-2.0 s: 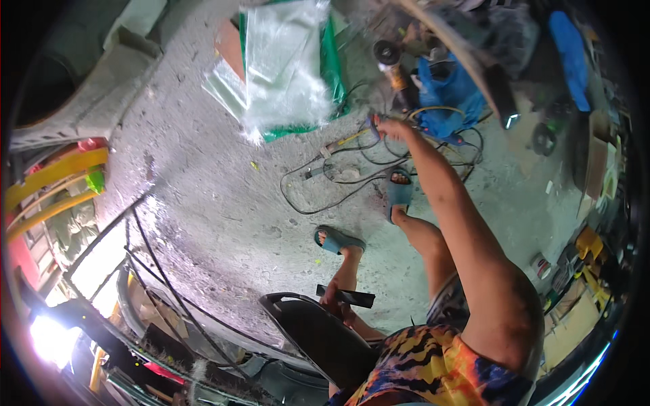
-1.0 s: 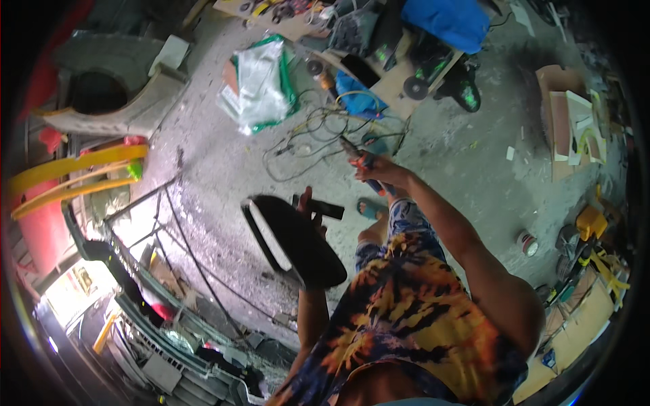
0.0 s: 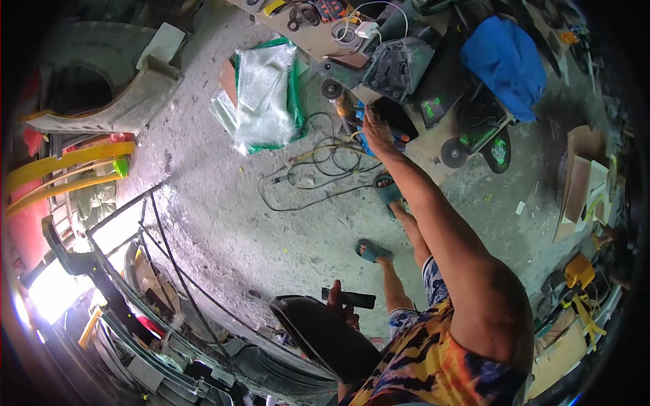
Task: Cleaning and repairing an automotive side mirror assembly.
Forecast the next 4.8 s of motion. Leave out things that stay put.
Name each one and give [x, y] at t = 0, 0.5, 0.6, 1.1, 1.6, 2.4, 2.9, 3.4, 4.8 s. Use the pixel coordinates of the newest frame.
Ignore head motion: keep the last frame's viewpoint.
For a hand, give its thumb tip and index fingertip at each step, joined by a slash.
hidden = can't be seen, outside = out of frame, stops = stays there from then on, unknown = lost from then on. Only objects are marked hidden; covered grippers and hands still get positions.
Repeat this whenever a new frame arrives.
black side mirror housing: [325, 337] [323, 346] [322, 346] [348, 368] [463, 372] [500, 341] [504, 311] [516, 291] [517, 305]
pliers with blue and orange handles: [380, 124] [369, 133] [372, 139] [441, 298] [490, 330] [537, 274] [512, 258] [510, 252] [510, 252]
flat black rectangular piece: [349, 298] [355, 316] [361, 322] [415, 370] [507, 356] [559, 316] [531, 278] [532, 284] hidden
left hand: [314, 271]/[296, 250] [309, 283]/[294, 261] [312, 291]/[298, 267] [376, 347]/[383, 325] [488, 338]/[496, 318] [506, 336]/[504, 321] [506, 295]/[510, 291] [521, 284]/[521, 280] [515, 306]/[513, 304]
right hand: [369, 123]/[370, 110] [367, 137]/[365, 115] [364, 148]/[362, 126] [442, 309]/[443, 297] [487, 344]/[490, 336] [538, 280]/[539, 275] [515, 262]/[516, 258] [517, 244]/[518, 240] [529, 309]/[528, 306]

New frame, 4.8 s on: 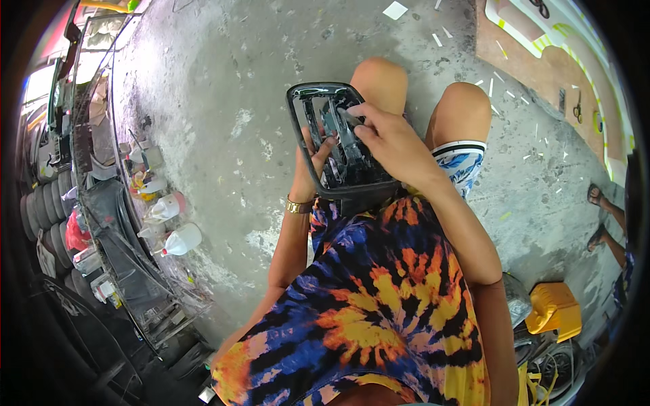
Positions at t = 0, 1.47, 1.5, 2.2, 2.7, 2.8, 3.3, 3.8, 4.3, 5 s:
small gray scraper blade: [349, 118] [338, 127] [338, 127] [341, 124] [340, 127] [339, 128] [336, 127] [336, 125] [333, 122] [329, 121]
left hand: [332, 137]/[327, 127] [326, 129]/[323, 121] [327, 129]/[323, 122] [334, 127]/[331, 122] [331, 127]/[327, 124] [330, 128]/[326, 124] [328, 127]/[325, 123] [330, 124]/[328, 121] [327, 119]/[327, 121] [320, 119]/[324, 117]
right hand: [359, 129]/[354, 112] [335, 131]/[333, 134] [335, 131]/[333, 134] [338, 130]/[338, 132] [340, 132]/[338, 136] [339, 134]/[337, 139] [334, 133]/[336, 140] [335, 130]/[338, 135] [332, 124]/[335, 133] [328, 124]/[330, 133]

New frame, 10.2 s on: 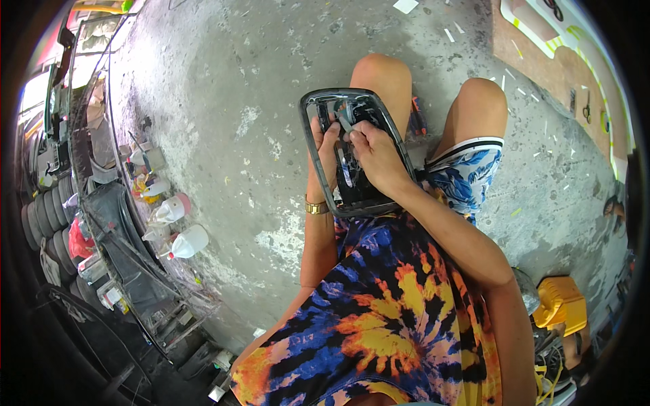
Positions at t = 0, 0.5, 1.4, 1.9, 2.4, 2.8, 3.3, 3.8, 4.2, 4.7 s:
right hand: [353, 131]/[353, 140] [346, 133]/[349, 143] [349, 130]/[353, 132] [347, 131]/[352, 131] [348, 131]/[350, 130] [343, 130]/[346, 134] [342, 128]/[346, 128] [343, 130]/[346, 129] [344, 130]/[346, 131] [339, 129]/[344, 137]

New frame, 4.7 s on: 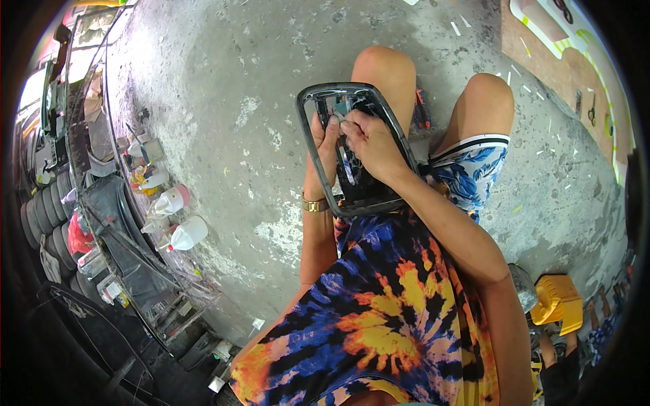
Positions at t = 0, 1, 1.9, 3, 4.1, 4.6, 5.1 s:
black side mirror housing: [355, 148] [364, 144] [349, 152] [373, 148] [364, 114] [374, 126] [386, 137]
small gray scraper blade: [341, 119] [351, 116] [372, 118] [469, 132] [441, 181] hidden hidden
left hand: [336, 119]/[340, 113] [343, 114]/[347, 111] [339, 113]/[337, 111] [357, 121]/[353, 106] [344, 137]/[338, 122] [344, 146]/[318, 116] [325, 152]/[344, 133]
right hand: [343, 122]/[347, 131] [356, 120]/[358, 132] [381, 129]/[368, 136] [472, 115]/[462, 115] [440, 188]/[437, 175] [413, 171]/[409, 154] [422, 169]/[414, 153]

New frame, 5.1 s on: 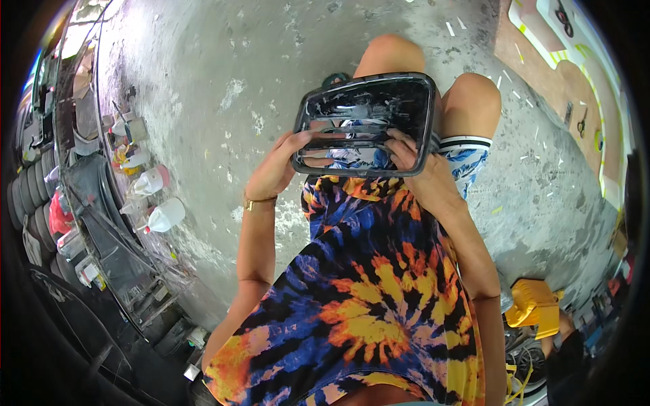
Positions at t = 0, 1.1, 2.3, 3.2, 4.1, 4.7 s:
black side mirror housing: [366, 125] [389, 104] [388, 103] stops
small gray scraper blade: hidden [385, 118] [406, 103] [385, 110] [350, 129] [360, 124]
left hand: [302, 135]/[324, 118] [343, 139]/[355, 107] [341, 142]/[349, 103] [339, 139]/[346, 112] [339, 138]/[351, 122] [342, 141]/[351, 113]
right hand: [400, 159]/[393, 143] [394, 139]/[386, 120] [425, 133]/[416, 105] [399, 128]/[391, 111] [375, 144]/[362, 128] [382, 142]/[368, 119]

